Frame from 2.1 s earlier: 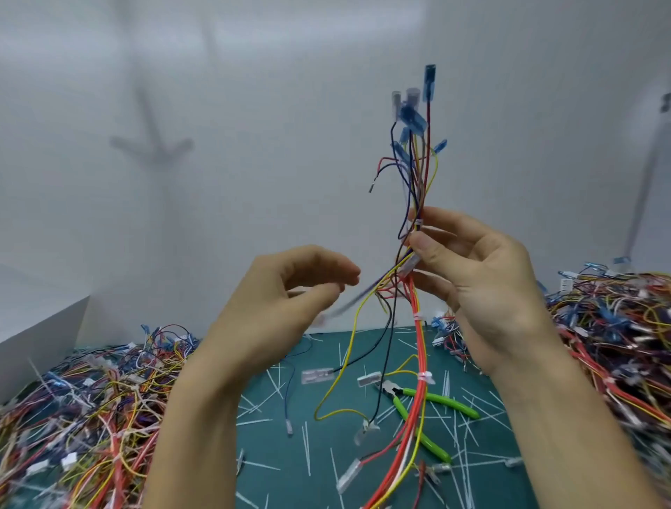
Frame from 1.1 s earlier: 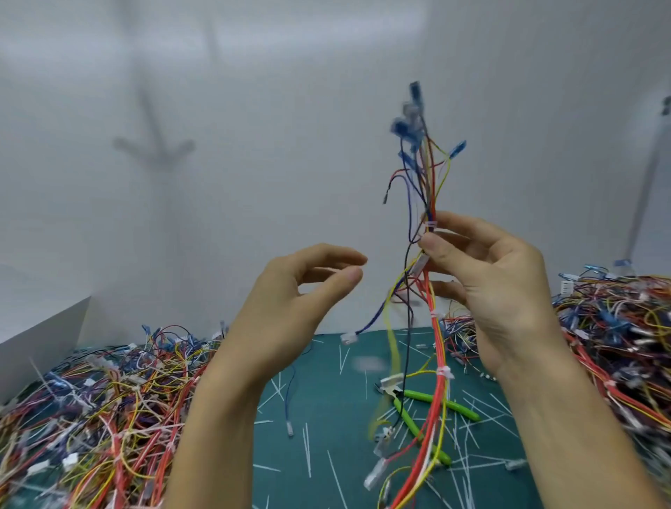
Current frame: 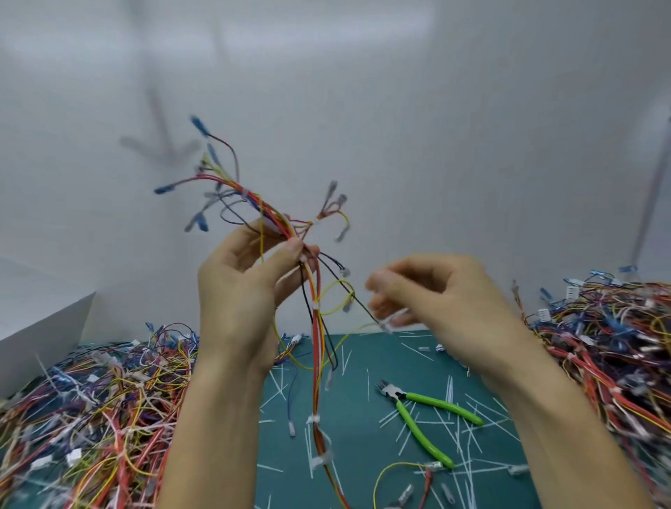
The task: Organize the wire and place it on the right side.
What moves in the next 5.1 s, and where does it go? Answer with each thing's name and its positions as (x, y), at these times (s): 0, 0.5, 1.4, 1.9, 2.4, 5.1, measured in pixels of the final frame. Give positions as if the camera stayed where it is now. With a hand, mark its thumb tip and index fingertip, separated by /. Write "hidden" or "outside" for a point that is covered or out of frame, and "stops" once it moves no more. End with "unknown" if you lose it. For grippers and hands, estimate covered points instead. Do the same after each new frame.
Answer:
multicolored wire harness: (312, 273) (311, 263) (323, 234) (332, 219) (329, 265) hidden
left hand: (301, 243)/(293, 227) (271, 222)/(255, 213) (242, 254)/(246, 251) unknown
right hand: (373, 276)/(369, 289) (323, 327)/(326, 327) (383, 281)/(385, 283) (404, 252)/(396, 259) (376, 306)/(373, 280) unknown

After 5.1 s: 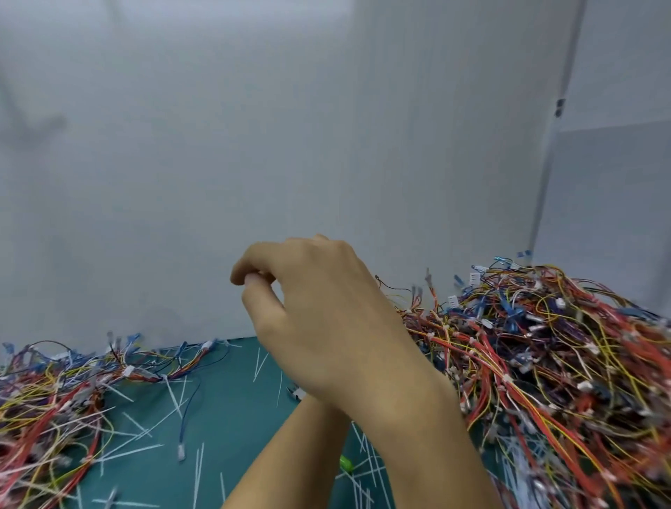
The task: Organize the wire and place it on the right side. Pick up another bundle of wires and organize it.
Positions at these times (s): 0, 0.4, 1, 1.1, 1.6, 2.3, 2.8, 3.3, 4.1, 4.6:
multicolored wire harness: hidden hidden hidden hidden hidden (85, 387) (77, 373) (218, 297) (284, 283) (241, 219)

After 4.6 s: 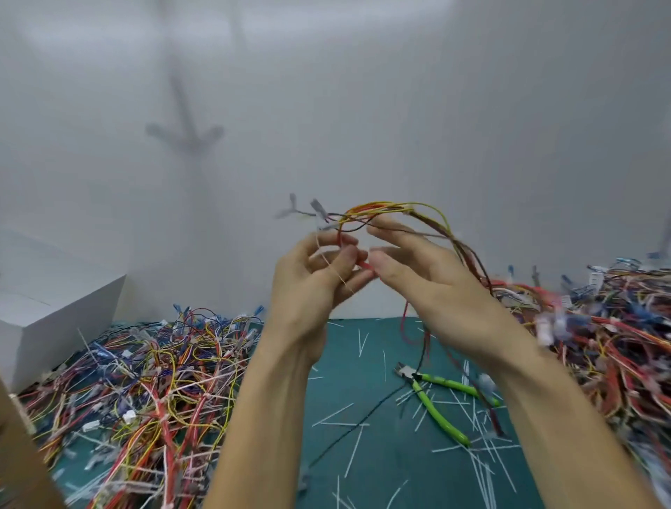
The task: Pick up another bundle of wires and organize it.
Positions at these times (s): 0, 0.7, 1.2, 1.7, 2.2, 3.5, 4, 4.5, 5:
multicolored wire harness: (404, 210) (414, 254) (418, 274) (369, 280) (351, 286) (417, 283) (423, 279) (428, 279) (418, 280)
left hand: (354, 248)/(356, 243) (378, 333)/(381, 324) (340, 255)/(362, 264) (362, 240)/(374, 235) (351, 237)/(347, 245) (380, 232)/(369, 217) (383, 278)/(387, 276) (355, 280)/(367, 276) (369, 271)/(368, 302)
right hand: (371, 256)/(364, 214) (459, 218)/(422, 230) (400, 267)/(376, 272) (364, 290)/(378, 328) (458, 226)/(445, 199) (436, 215)/(423, 195) (448, 213)/(436, 188) (458, 211)/(445, 193) (446, 211)/(442, 189)

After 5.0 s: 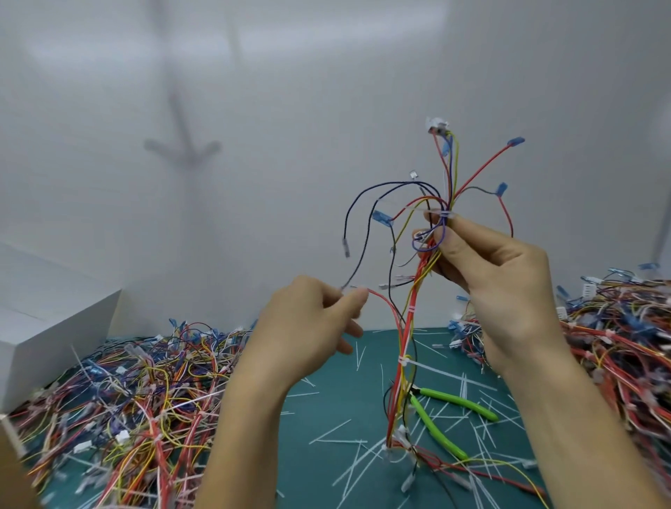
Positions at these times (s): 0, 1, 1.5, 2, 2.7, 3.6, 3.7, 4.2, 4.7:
multicolored wire harness: (413, 296) (370, 298) (355, 297) (361, 297) (345, 293) (350, 286) (351, 286) (365, 286) (398, 286)
left hand: (364, 287)/(364, 317) (390, 301)/(384, 284) (374, 299)/(374, 281) (370, 312)/(375, 275) (343, 277)/(339, 250) (340, 259)/(329, 235) (341, 259)/(329, 235) (358, 271)/(342, 246) (398, 313)/(370, 248)
right hand: (439, 228)/(434, 207) (438, 235)/(423, 222) (392, 276)/(376, 273) (400, 266)/(391, 263) (405, 259)/(402, 262) (355, 302)/(355, 298) (356, 305)/(357, 304) (367, 302)/(364, 293) (396, 269)/(394, 259)

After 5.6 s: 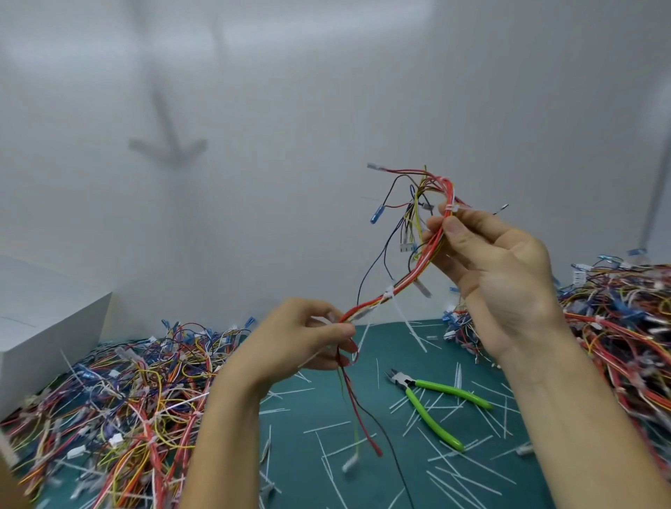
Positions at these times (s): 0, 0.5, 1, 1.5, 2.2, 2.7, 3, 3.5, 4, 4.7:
multicolored wire harness: (428, 254) (424, 248) (427, 245) (338, 292) (356, 283) (387, 274) (402, 274) (402, 279) (419, 275) (402, 262)
left hand: (351, 327)/(347, 337) (321, 288)/(334, 291) (329, 298)/(338, 295) (272, 241)/(321, 247) (360, 273)/(376, 251) (357, 278)/(391, 212) (370, 263)/(392, 235) (398, 369)/(386, 362) (378, 360)/(366, 354) (315, 296)/(326, 301)
right hand: (446, 223)/(439, 214) (442, 222)/(432, 213) (449, 223)/(435, 207) (351, 314)/(342, 306) (373, 252)/(374, 237) (378, 249)/(379, 243) (405, 241)/(404, 235) (414, 242)/(406, 243) (440, 228)/(433, 232) (433, 225)/(429, 227)

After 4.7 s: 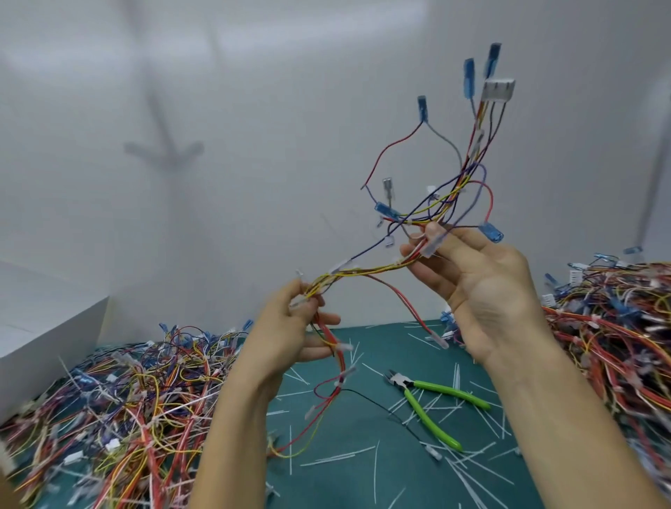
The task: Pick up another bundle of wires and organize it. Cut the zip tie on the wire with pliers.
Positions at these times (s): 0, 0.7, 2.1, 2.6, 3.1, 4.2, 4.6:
multicolored wire harness: (398, 263) (402, 277) (326, 312) (330, 315) (317, 308) (332, 301) (337, 302)
green-handled cutting pliers: (428, 400) (428, 400) (428, 400) (427, 411) (407, 295) (333, 265) (340, 264)
left hand: (312, 298)/(323, 304) (327, 350)/(336, 317) (323, 261)/(336, 253) (321, 260)/(337, 246) (314, 255)/(324, 248) (324, 246)/(330, 239) (331, 249)/(337, 238)
right hand: (428, 226)/(424, 228) (425, 234)/(427, 234) (405, 373)/(412, 365) (398, 390)/(416, 379) (411, 300)/(407, 306) (357, 276)/(372, 304) (360, 272)/(366, 298)

